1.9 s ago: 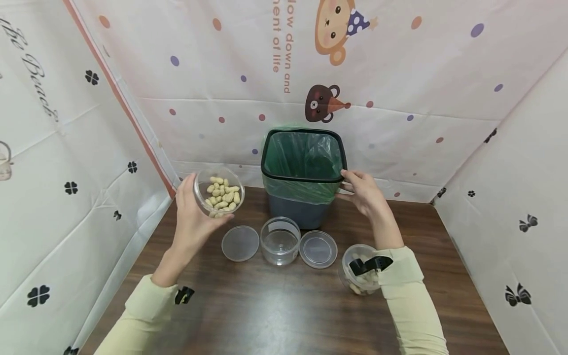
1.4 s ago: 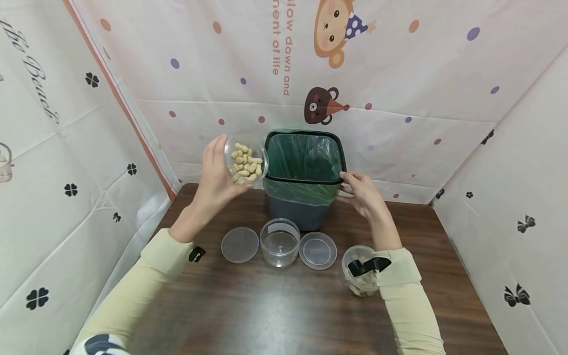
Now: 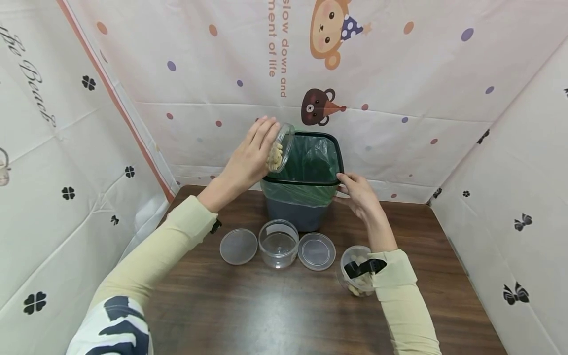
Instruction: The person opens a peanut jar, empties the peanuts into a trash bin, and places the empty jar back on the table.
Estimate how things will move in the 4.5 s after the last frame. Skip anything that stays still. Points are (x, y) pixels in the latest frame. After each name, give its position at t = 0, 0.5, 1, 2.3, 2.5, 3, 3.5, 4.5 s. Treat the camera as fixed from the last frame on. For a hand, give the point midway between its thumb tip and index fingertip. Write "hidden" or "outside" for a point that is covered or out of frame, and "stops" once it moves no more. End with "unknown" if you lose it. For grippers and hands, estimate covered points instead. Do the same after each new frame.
clear round plastic jar: (279, 148) (282, 147) (284, 148) (286, 148) (285, 148) (287, 146) (290, 151) (223, 150)
left hand: (271, 140) (275, 136) (280, 137) (284, 146) (283, 143) (286, 141) (291, 151) (219, 156)

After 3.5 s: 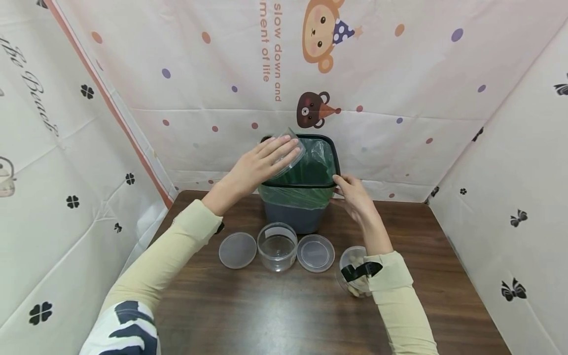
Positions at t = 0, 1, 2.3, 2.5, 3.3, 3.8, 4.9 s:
clear round plastic jar: (284, 154) (218, 154) (198, 245) (200, 248) (192, 250) (201, 250) (202, 250)
left hand: (285, 154) (215, 160) (194, 251) (196, 253) (188, 258) (196, 258) (272, 246)
right hand: (337, 175) (340, 179) (295, 247) (295, 247) (303, 245) (305, 246) (364, 242)

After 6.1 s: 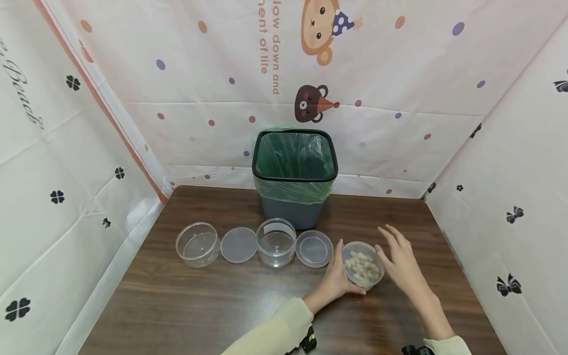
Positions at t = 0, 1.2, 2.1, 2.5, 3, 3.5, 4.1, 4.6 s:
clear round plastic jar: (362, 266) (359, 244) (322, 234) (303, 229) (275, 226) (267, 225) stops
translucent round plastic lid: (363, 263) (362, 241) (325, 231) (304, 226) (276, 223) (270, 222) (267, 222) (271, 227)
left hand: (357, 267) (361, 246) (322, 237) (302, 232) (272, 230) (265, 228) (265, 231) (270, 232)
right hand: (381, 239) (379, 230) (347, 221) (334, 218) (311, 219) (280, 220) (265, 218) (264, 227)

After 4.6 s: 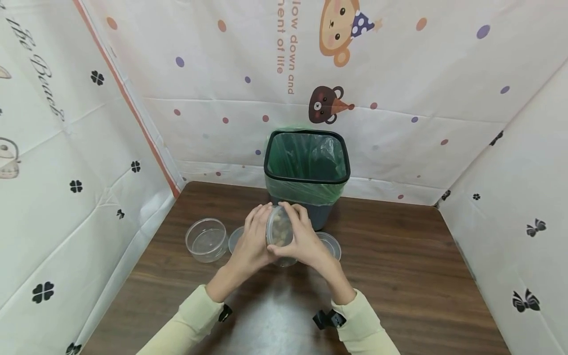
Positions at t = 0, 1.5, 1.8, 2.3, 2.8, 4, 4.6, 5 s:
translucent round plastic lid: (281, 227) (297, 232) (324, 231) (359, 234) (378, 245) (401, 270) (406, 272) (406, 272)
right hand: (274, 226) (292, 235) (320, 230) (358, 232) (385, 247) (414, 276) (396, 241) (367, 189)

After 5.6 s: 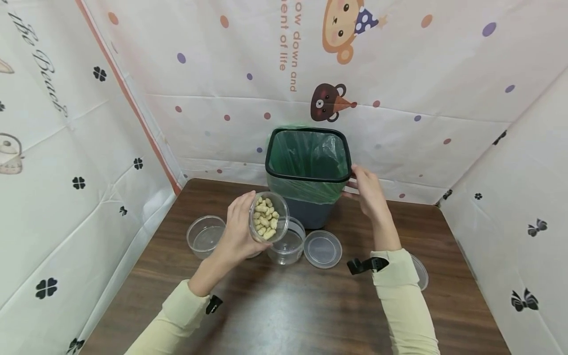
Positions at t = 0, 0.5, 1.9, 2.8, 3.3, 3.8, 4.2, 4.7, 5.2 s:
clear round plastic jar: (267, 218) (256, 203) (272, 139) (285, 139) (290, 140) (291, 139) (295, 139) (303, 144) (297, 140)
left hand: (264, 223) (253, 206) (268, 133) (281, 129) (288, 131) (287, 132) (293, 132) (304, 146) (292, 137)

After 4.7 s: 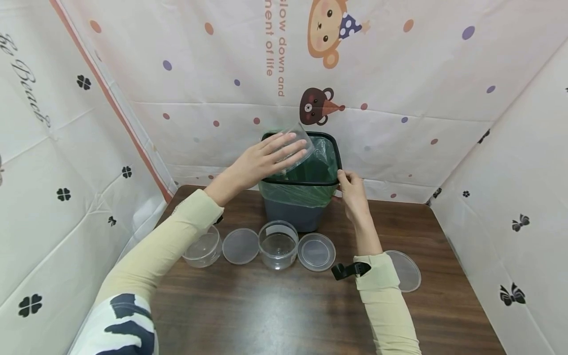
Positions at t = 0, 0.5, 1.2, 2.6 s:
clear round plastic jar: (291, 148) (284, 145) (277, 172) (367, 252)
left hand: (292, 151) (279, 141) (272, 178) (361, 256)
right hand: (342, 171) (341, 171) (355, 186) (402, 252)

